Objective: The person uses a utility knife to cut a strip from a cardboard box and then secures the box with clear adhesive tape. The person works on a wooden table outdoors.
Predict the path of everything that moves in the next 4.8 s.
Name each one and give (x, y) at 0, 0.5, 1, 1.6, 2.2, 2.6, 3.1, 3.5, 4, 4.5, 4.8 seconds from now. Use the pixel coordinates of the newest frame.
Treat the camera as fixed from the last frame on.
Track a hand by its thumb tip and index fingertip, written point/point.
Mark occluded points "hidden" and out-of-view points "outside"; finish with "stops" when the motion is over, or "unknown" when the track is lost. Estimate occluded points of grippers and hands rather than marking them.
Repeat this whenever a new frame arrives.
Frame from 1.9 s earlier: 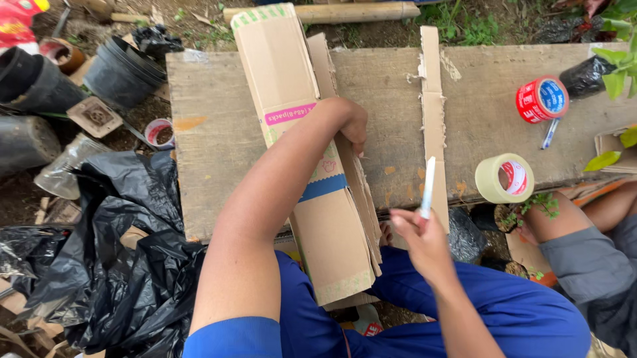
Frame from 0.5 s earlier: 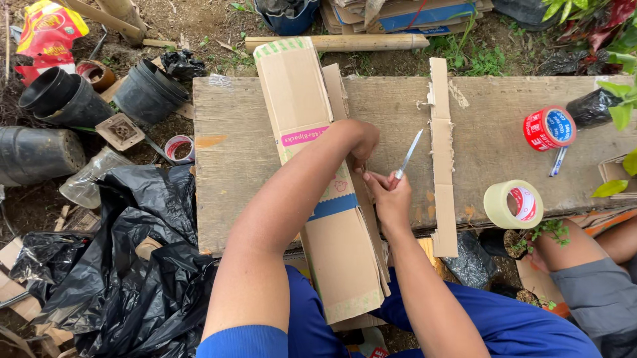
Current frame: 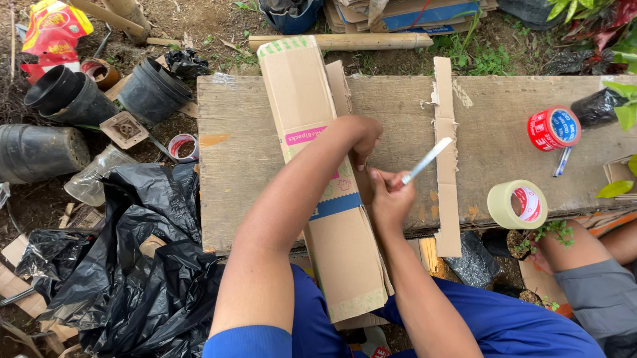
red-handled knife: (418, 169) (416, 176) (410, 175) (410, 175) (410, 175) (410, 175) (396, 189) (408, 185) (408, 185) (398, 183) (433, 172)
left hand: (357, 169)/(367, 147) (358, 171)/(365, 168) (355, 171)/(364, 162) (353, 169)/(356, 163) (350, 168)/(356, 160) (350, 167)/(356, 160) (343, 170)/(350, 163) (353, 161)/(358, 154) (356, 158)/(357, 154) (373, 100)/(389, 85) (376, 104)/(397, 87)
right hand: (373, 174)/(390, 183) (423, 179)/(440, 175) (365, 191)/(376, 204) (363, 162)/(363, 172) (392, 177)/(384, 190) (370, 185)/(368, 191) (412, 202)/(412, 209) (388, 233)/(385, 253) (437, 220)/(426, 220) (402, 195)/(407, 183) (386, 185)/(382, 159)

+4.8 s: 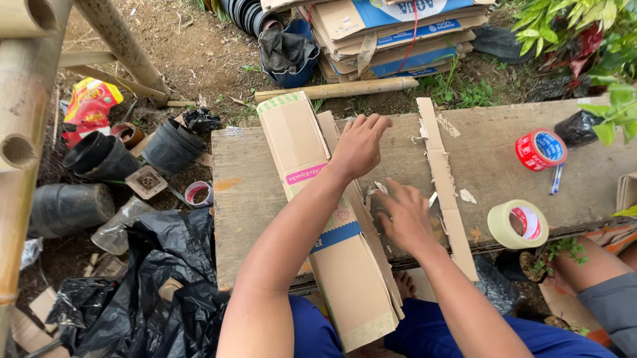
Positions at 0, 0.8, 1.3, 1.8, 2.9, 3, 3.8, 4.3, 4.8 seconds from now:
folded cardboard box: (328, 219) (328, 228) (326, 222) (315, 229) (320, 214) (330, 211) (342, 198) (339, 201) (337, 207)
red-handled knife: (432, 201) (433, 223) stops
left hand: (371, 143)/(388, 127) (374, 151)/(383, 137) (379, 147)/(390, 130) (278, 182)/(251, 185) (373, 292)/(354, 254) (349, 282)/(333, 203) (318, 258)/(320, 203) (314, 259)/(314, 204) (318, 259)/(325, 209)
right hand: (389, 216)/(383, 192) (347, 209)/(356, 196) (343, 218)/(340, 213) (321, 244)/(336, 205) (365, 224)/(329, 196) (370, 218)/(334, 201) (387, 207)/(368, 155) (427, 248)/(437, 230) (505, 211)/(536, 202)

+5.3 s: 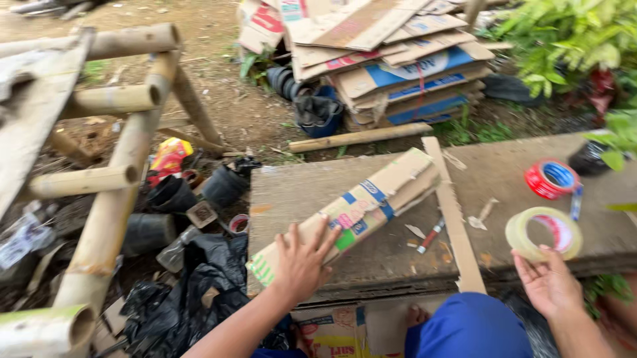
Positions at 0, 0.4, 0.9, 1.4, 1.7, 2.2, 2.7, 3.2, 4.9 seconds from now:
clear tape roll: (543, 235) (333, 177) (317, 195) (322, 195) (324, 194) (323, 195) (322, 195) (315, 203) (324, 195)
left hand: (333, 269)/(339, 228) (331, 275)/(337, 230) (321, 228)/(308, 209) (332, 211)/(322, 183) (332, 211)/(327, 190) (332, 208)/(330, 195) (331, 208)/(329, 195) (303, 210)/(312, 177) (318, 212)/(294, 187)
right hand: (543, 244)/(535, 241) (340, 199)/(345, 177) (323, 212)/(332, 192) (320, 213)/(335, 196) (322, 212)/(335, 197) (319, 212)/(336, 198) (321, 210)/(336, 198) (333, 195)/(322, 188) (320, 218)/(327, 198)

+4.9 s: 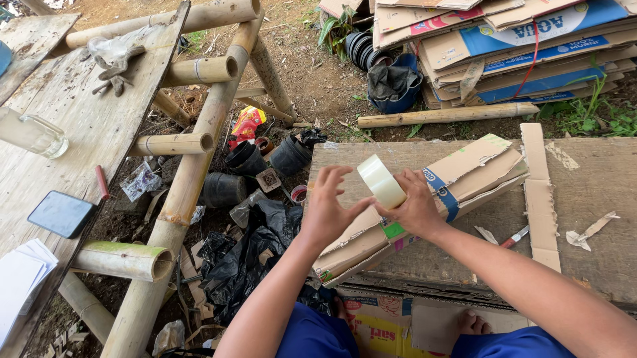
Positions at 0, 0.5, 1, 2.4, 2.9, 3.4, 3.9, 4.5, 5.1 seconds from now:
clear tape roll: (381, 182) (392, 170) hidden (383, 177) stops
left hand: (369, 201)/(348, 170) (393, 188)/(374, 171) (380, 176)/(372, 166) (382, 195)/(363, 175) (366, 186)/(364, 176) (363, 181)/(359, 181) (364, 185)/(361, 176) (365, 182)/(361, 182) (370, 184)/(365, 176)
right hand: (373, 205)/(384, 186) (373, 205)/(383, 189) (347, 196)/(356, 182) (379, 203)/(387, 182) (376, 201)/(386, 185) stops

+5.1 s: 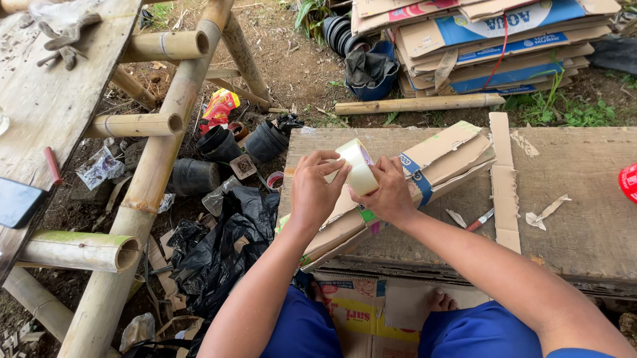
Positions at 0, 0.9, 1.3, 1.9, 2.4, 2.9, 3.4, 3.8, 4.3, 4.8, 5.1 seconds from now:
folded cardboard box: (388, 196) (388, 196) (388, 196) (388, 196) (393, 196) (392, 201) (397, 207) (402, 216) (405, 220) (407, 225) (398, 215)
clear tape roll: (357, 167) (363, 174) (368, 177) (371, 173) (368, 171) (372, 184) (379, 187) (378, 193) (382, 193) (388, 194) (377, 177)
left hand: (347, 170)/(343, 163) (363, 177)/(354, 169) (366, 153)/(357, 147) (352, 151)/(348, 152) (354, 177)/(355, 177) (361, 184)/(361, 185) (363, 184)/(364, 173) (363, 223)/(346, 196) (399, 240)/(357, 192) (393, 234)/(363, 193) (376, 219)/(354, 178)
right hand: (352, 193)/(361, 174) (355, 195)/(369, 172) (358, 198)/(374, 182) (362, 197)/(379, 176) (365, 196)/(377, 177) (381, 187)/(377, 187) (389, 190)/(379, 189) (390, 196)/(376, 192) (395, 189)/(380, 181) (388, 177)/(381, 187) (374, 154)/(368, 169)

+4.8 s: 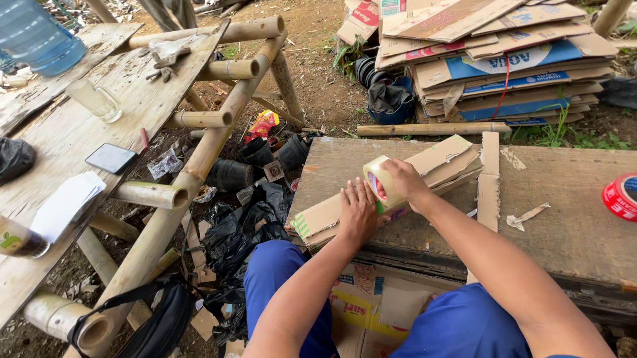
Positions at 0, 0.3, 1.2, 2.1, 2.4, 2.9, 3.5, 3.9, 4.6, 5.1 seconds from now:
folded cardboard box: (388, 192) (384, 186) (381, 168) (368, 146) (366, 147) (367, 145) (365, 143) (368, 147) (383, 143) (392, 146)
clear tape roll: (383, 181) (377, 169) (381, 206) (408, 234) stops
left hand: (388, 220)/(364, 182) (375, 207)/(359, 172) (372, 195)/(368, 161) (376, 176)/(365, 150) (374, 176)/(365, 151) (374, 173)/(364, 148) (374, 172)/(364, 147) (373, 173)/(363, 149) (375, 180)/(381, 143) (376, 183)/(386, 150)
right hand: (382, 164)/(378, 174) (372, 147)/(368, 161) (385, 185)/(376, 198) (378, 171)/(398, 177) (385, 155)/(391, 163) (384, 151)/(393, 155) (383, 133)/(397, 146) (379, 146)/(394, 145) (379, 164)/(394, 169) (384, 169)/(399, 171)

